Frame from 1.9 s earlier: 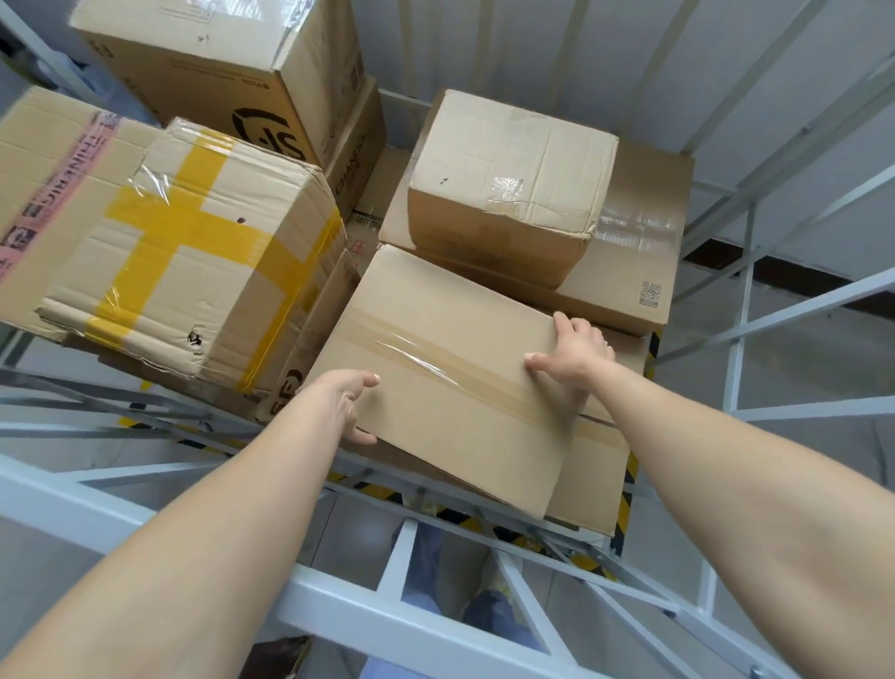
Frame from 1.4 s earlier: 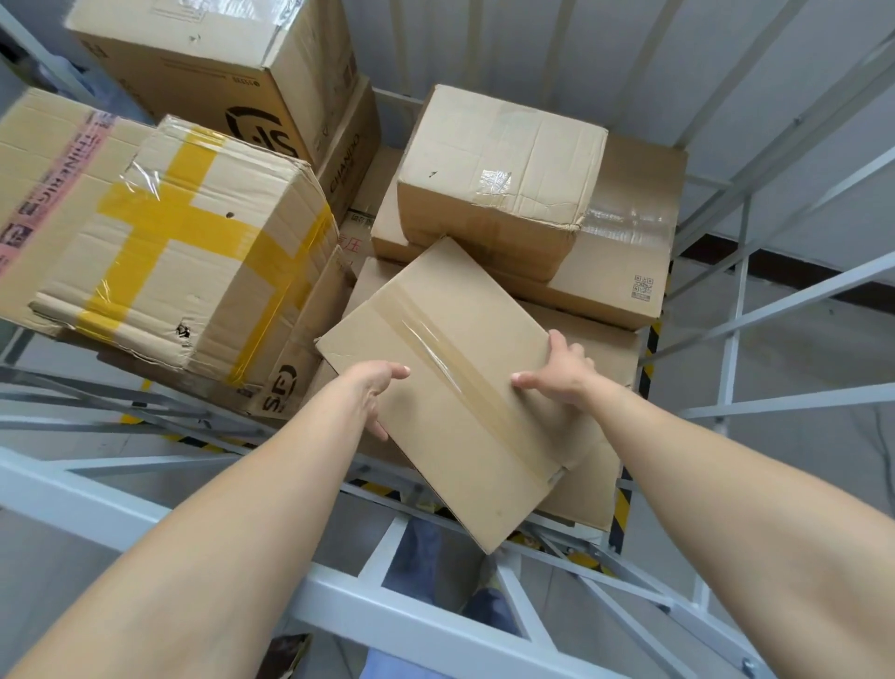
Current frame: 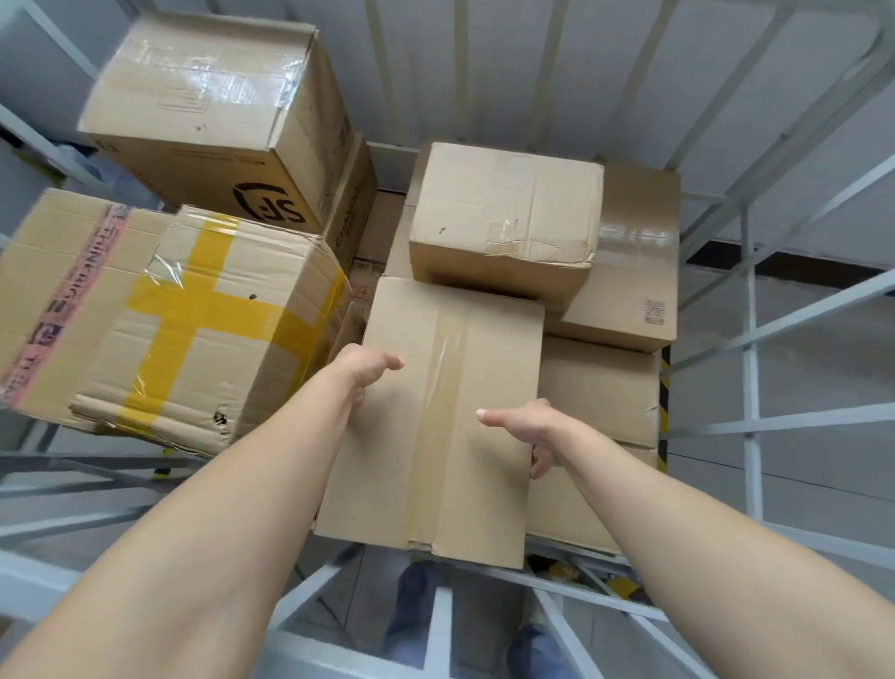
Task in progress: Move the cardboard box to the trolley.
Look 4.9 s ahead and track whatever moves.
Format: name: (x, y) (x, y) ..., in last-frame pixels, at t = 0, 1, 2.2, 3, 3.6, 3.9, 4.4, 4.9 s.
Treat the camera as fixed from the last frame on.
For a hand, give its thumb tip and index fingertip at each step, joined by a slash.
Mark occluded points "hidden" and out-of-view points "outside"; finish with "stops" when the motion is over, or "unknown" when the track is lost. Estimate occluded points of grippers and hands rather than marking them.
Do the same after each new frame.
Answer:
long plain cardboard box with brown tape: (441, 417) (400, 396) stops
small worn cardboard box: (506, 217) (510, 214) (596, 407) (558, 437) (561, 429) stops
left hand: (403, 361)/(375, 359) (450, 212)/(413, 201) (545, 347)/(549, 311) (540, 417)/(516, 404) (555, 316)/(540, 270) (731, 100)/outside unknown
right hand: (474, 411)/(535, 410) (554, 241)/(603, 257) (626, 475)/(623, 502) (598, 450)/(629, 436) (654, 337)/(673, 305) outside unknown

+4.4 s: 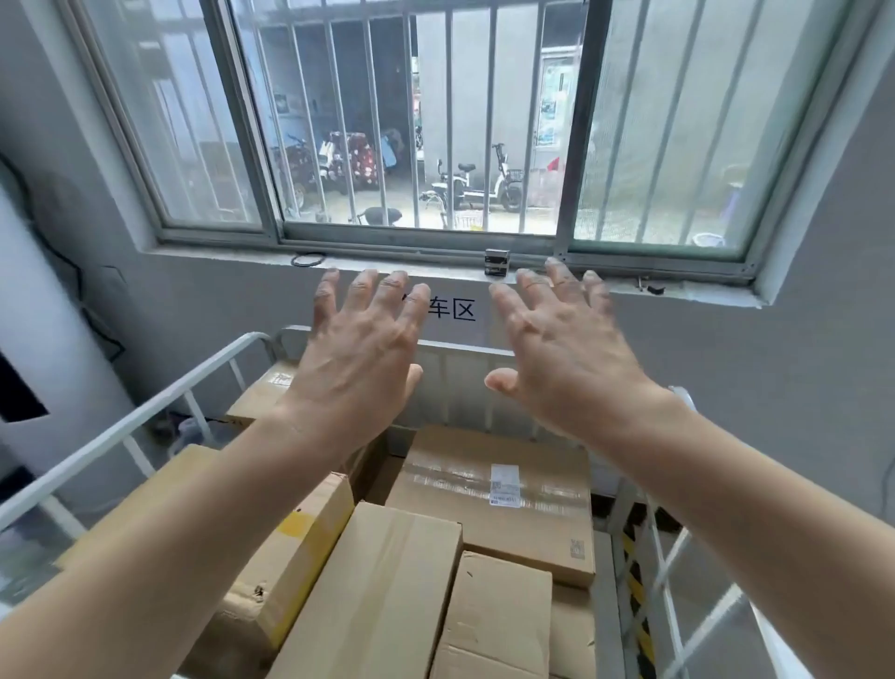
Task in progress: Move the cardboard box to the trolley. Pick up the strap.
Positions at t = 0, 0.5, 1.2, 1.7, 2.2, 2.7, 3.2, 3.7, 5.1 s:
left hand: (424, 356)/(428, 268) (411, 383)/(389, 260) unknown
right hand: (479, 365)/(489, 267) (522, 382)/(524, 224) unknown

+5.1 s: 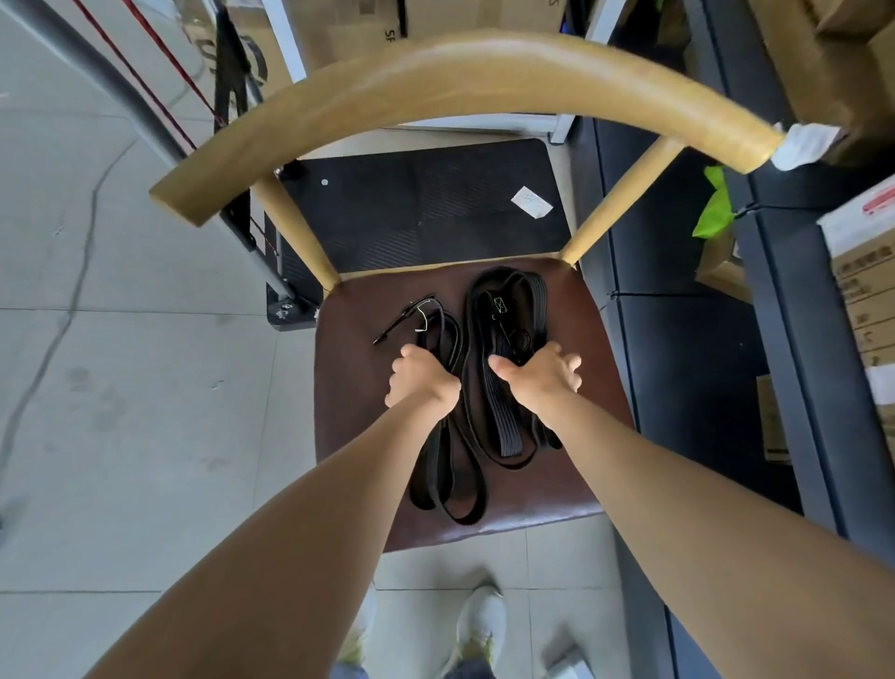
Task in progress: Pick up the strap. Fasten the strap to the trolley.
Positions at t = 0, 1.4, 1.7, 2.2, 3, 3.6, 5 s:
black strap with hooks: (441, 413) hidden hidden hidden hidden hidden outside

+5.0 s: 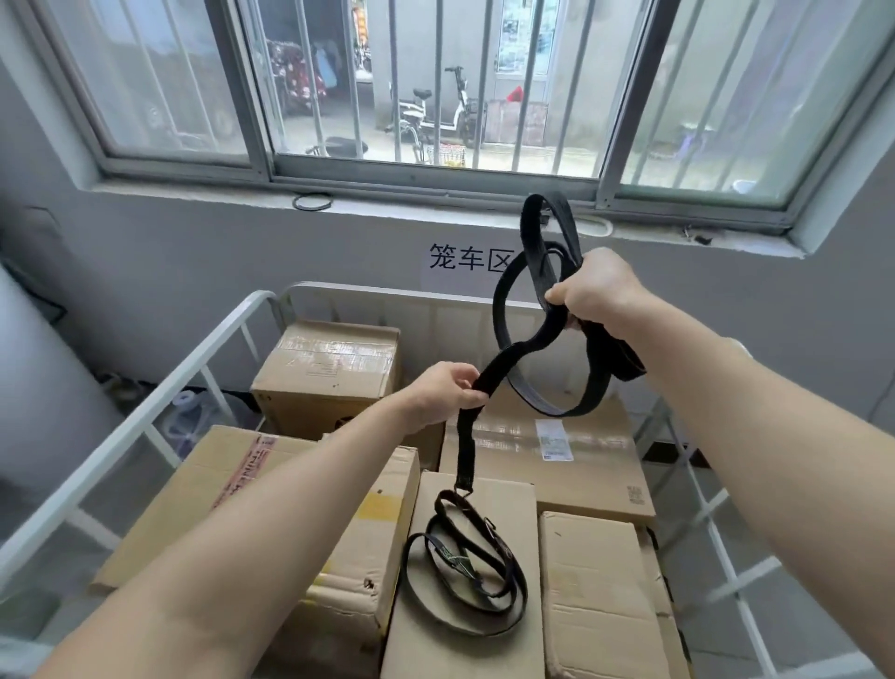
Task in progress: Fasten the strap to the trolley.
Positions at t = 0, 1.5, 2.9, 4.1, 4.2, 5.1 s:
black strap with hooks: (552, 315) (317, 373) (280, 373) (359, 342) (380, 341) (622, 337)
left hand: (488, 394)/(492, 397) (249, 338)/(267, 342) (249, 341)/(257, 335) (321, 329)/(327, 338) (343, 333)/(348, 336) (586, 337)/(591, 337)
right hand: (553, 295)/(557, 297) (258, 331)/(249, 336) (262, 333)/(262, 334) (329, 330)/(334, 339) (348, 331)/(354, 342) (652, 329)/(684, 341)

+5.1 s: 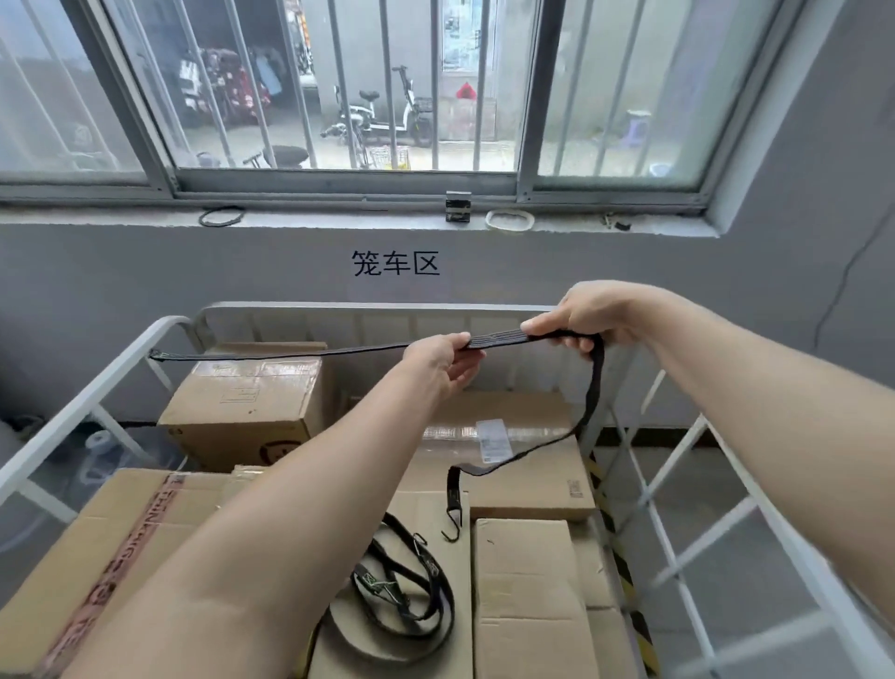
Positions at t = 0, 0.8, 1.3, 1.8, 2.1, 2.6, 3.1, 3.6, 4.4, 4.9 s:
black strap with hooks: (496, 340) (707, 229) (737, 295) (730, 351) (694, 434) (620, 454) (584, 456) (571, 452) (613, 447) (559, 450)
left hand: (470, 342)/(472, 342) (658, 270)/(681, 279) (743, 292)/(748, 304) (767, 344)/(782, 346) (743, 438)/(756, 437) (749, 507)/(749, 505) (755, 531)/(775, 528) (756, 550)/(780, 560) (671, 511)/(680, 512) (646, 536)/(647, 528)
right hand: (518, 331)/(546, 341) outside outside (862, 344)/outside (818, 432)/(845, 449) (786, 499)/(780, 501) (767, 518)/(776, 533) (756, 527)/(761, 542) (700, 484)/(688, 483) (591, 528)/(606, 539)

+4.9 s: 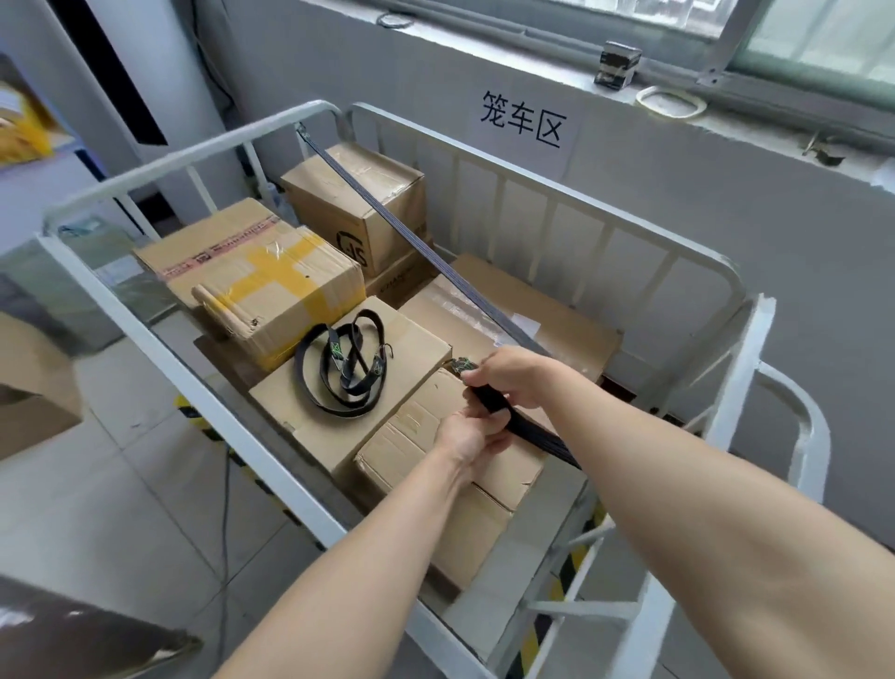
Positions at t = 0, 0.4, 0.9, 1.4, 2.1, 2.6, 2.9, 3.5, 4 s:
black strap with hooks: (468, 291) (420, 261) (371, 215) (299, 161) (239, 120) (236, 119) (246, 120) (413, 250) (413, 250)
left hand: (511, 420)/(512, 411) (382, 326)/(385, 333) (333, 259)/(327, 258) (241, 192)/(241, 194) (152, 192)/(155, 190) (147, 204)/(150, 208) (133, 210)/(136, 209) (273, 233)/(277, 231) (329, 313)/(336, 315)
right hand: (459, 376)/(464, 390) (398, 321)/(400, 336) (328, 254)/(332, 269) (241, 187)/(241, 196) (154, 187)/(152, 191) (147, 202)/(146, 204) (143, 209)/(150, 220) (314, 240)/(325, 245) (352, 302)/(363, 305)

